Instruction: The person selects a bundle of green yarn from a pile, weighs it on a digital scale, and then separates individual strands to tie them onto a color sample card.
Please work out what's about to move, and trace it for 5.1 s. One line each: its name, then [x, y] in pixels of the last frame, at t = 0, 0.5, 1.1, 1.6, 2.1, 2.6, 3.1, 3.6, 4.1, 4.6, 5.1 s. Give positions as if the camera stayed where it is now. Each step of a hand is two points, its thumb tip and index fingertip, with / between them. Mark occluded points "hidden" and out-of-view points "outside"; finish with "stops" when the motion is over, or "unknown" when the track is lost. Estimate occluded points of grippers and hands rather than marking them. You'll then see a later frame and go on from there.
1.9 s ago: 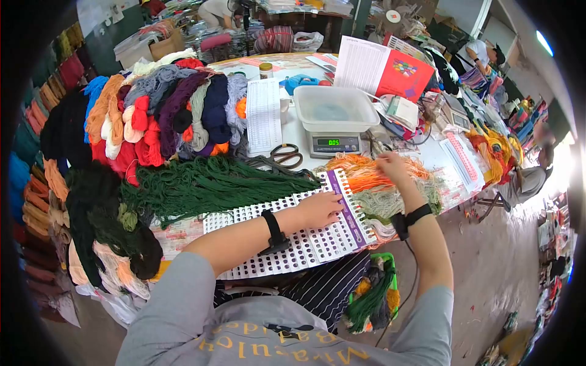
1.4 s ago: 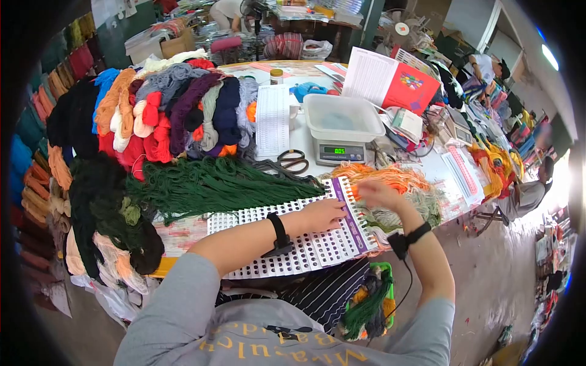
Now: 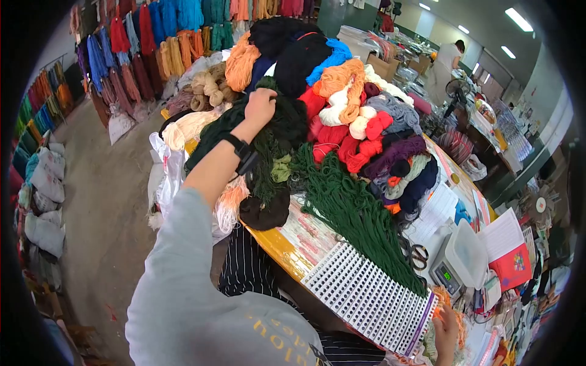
dark green yarn bundle: [288, 124] [288, 124] [288, 124] [288, 124] [288, 124] [288, 124] [288, 124] [288, 124] [288, 124] [288, 124] [274, 132]
blackish green yarn skein: [233, 124] [258, 108] [269, 112] [200, 73] [217, 108] [214, 119] [204, 117] [199, 126] stops
dark olive green yarn skein: hidden hidden hidden [233, 104] [233, 104] [233, 104] [233, 104] [233, 104] [220, 97] [221, 125] [219, 138]
left hand: [273, 101]/[275, 93] [263, 82]/[256, 79] [280, 91]/[282, 81] [172, 42]/[169, 44] [228, 85]/[222, 83] [218, 128]/[217, 118] [185, 105]/[186, 103] [236, 107]/[232, 107] [222, 79]/[228, 74] [233, 119]/[228, 115] [297, 133]/[300, 128]
right hand: [437, 322]/[447, 307] [415, 318]/[420, 303] [395, 306]/[400, 292] [390, 308]/[392, 296] [384, 314]/[388, 300] [389, 316]/[390, 305] [387, 315]/[388, 305] [380, 311]/[382, 300] [380, 314]/[381, 303] [380, 317]/[381, 305] [370, 315]/[373, 303]

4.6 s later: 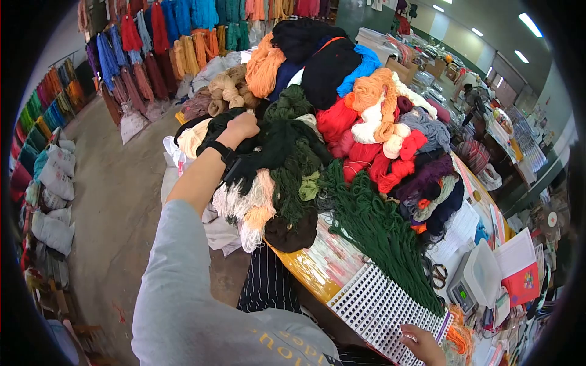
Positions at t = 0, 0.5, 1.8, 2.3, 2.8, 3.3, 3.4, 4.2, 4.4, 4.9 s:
dark green yarn bundle: [282, 141] [301, 145] [385, 275] [389, 283] [389, 292] [400, 288] [399, 292] [387, 293] [387, 300] [390, 292]
dark olive green yarn skein: [245, 137] [242, 152] stops
left hand: [258, 131]/[252, 126] [329, 150]/[332, 144] [425, 190]/[425, 202] [422, 275]/[429, 254] [413, 285]/[413, 273] [416, 276]/[431, 259] [408, 284]/[428, 263] [424, 268]/[432, 251] [421, 231]/[430, 242] [423, 236]/[428, 242]
right hand: [403, 340]/[404, 328] [395, 340]/[398, 328] [427, 265]/[422, 254] [408, 284]/[414, 276] [415, 293]/[424, 276] [432, 296]/[438, 290] [433, 294]/[437, 289] [413, 309]/[413, 308] [479, 287]/[471, 280] [428, 281]/[429, 275]

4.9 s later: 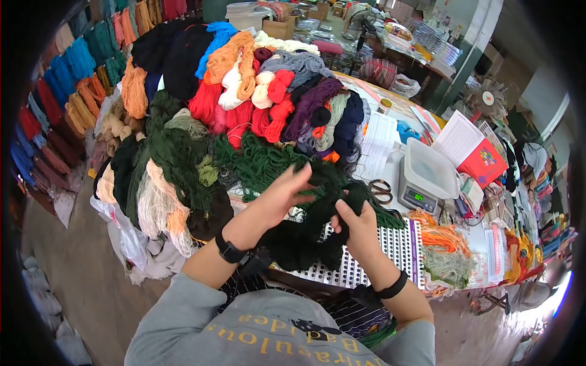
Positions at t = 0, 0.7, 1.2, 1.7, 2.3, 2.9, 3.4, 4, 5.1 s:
dark green yarn bundle: [311, 231] [317, 230] [315, 235] [326, 239] [400, 154] [433, 142] [395, 193] [322, 231] [335, 218]
left hand: [302, 162]/[318, 164] [306, 179]/[313, 171] [218, 122]/[232, 122] [353, 225]/[364, 226] [329, 188]/[340, 188] [356, 190]/[365, 192] [346, 155]/[369, 159] [323, 161]/[342, 166] [323, 187]/[335, 201]
right hand: [339, 202]/[339, 196] [359, 196]/[354, 197] [412, 193]/[410, 200] [381, 184]/[349, 185] [489, 64]/[461, 46] unknown

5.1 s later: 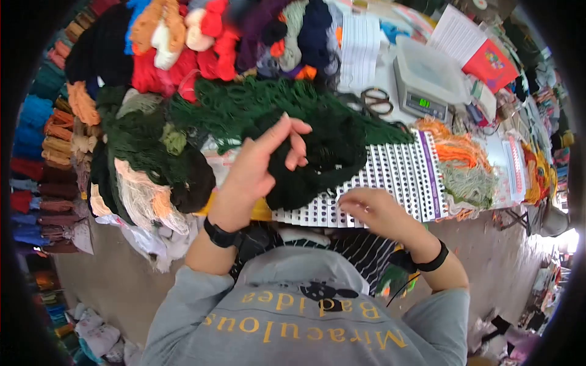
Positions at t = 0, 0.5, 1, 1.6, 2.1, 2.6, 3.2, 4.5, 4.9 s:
dark green yarn bundle: [311, 156] [333, 92] [446, 54] [497, 101] hidden hidden [473, 70] [481, 9] outside
small bunch of dark green yarn strands: hidden hidden hidden hidden hidden [540, 61] [507, 91] hidden hidden
left hand: [282, 118]/[306, 131] [286, 59]/[306, 72] outside/[405, 13] [481, 34]/[488, 59] unknown
right hand: [347, 208]/[343, 201] [365, 272]/[365, 264] [440, 263]/[433, 259] [478, 272]/[475, 262] [562, 147]/[553, 133] unknown

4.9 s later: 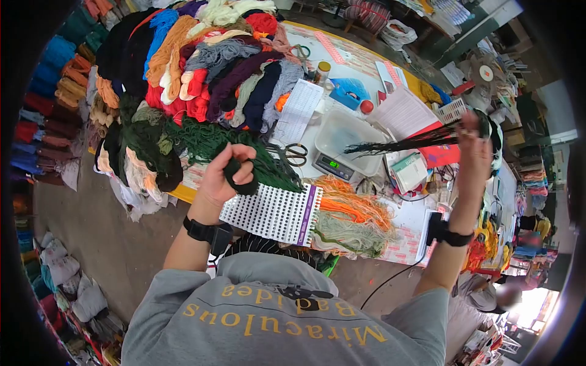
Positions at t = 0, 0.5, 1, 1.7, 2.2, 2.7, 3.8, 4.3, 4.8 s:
dark green yarn bundle: [240, 174] [246, 162] [262, 157] [263, 171] [262, 181] [234, 164] [230, 170] [239, 165] [246, 171]
small bunch of dark green yarn strands: [412, 142] [351, 150] [353, 150] [345, 154] [337, 167] [372, 189] [437, 159] [487, 132] [512, 165]
left hand: [228, 144]/[244, 145] [248, 154]/[273, 149] [280, 153]/[292, 169] [313, 173]/[323, 184] [323, 196]/[320, 199] [192, 110]/[206, 100] [218, 139]/[231, 143] [287, 160]/[295, 163] [295, 194]/[295, 202]
right hand: [474, 133]/[469, 116] [353, 179]/[356, 173] [355, 184]/[357, 177] [344, 180]/[338, 182] [339, 198]/[332, 200] [437, 223]/[434, 220] [531, 186]/[522, 180] unknown

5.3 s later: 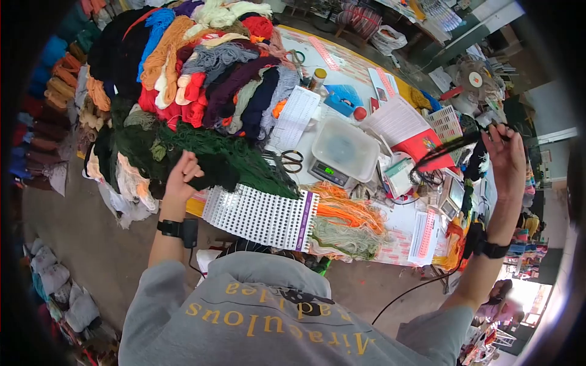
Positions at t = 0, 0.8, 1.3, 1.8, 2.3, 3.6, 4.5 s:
dark green yarn bundle: [211, 171] [231, 173] [264, 202] [263, 235] [285, 245] [248, 213] [243, 210]
small bunch of dark green yarn strands: [449, 148] [344, 157] stops
few thin dark green yarn strands: hidden hidden [307, 211] [358, 235] [345, 226] [420, 183] [403, 135]
left hand: [184, 151]/[191, 157] [262, 180]/[270, 180] [307, 226]/[311, 206] [295, 266]/[292, 266] [302, 230]/[324, 224] [212, 202]/[216, 202] [215, 177]/[232, 177]
right hand: [518, 140]/[508, 133] [345, 184]/[349, 179] [310, 215]/[307, 217] [415, 231]/[411, 231] [369, 235]/[365, 229] [485, 158]/[475, 156] [470, 108]/[459, 105]

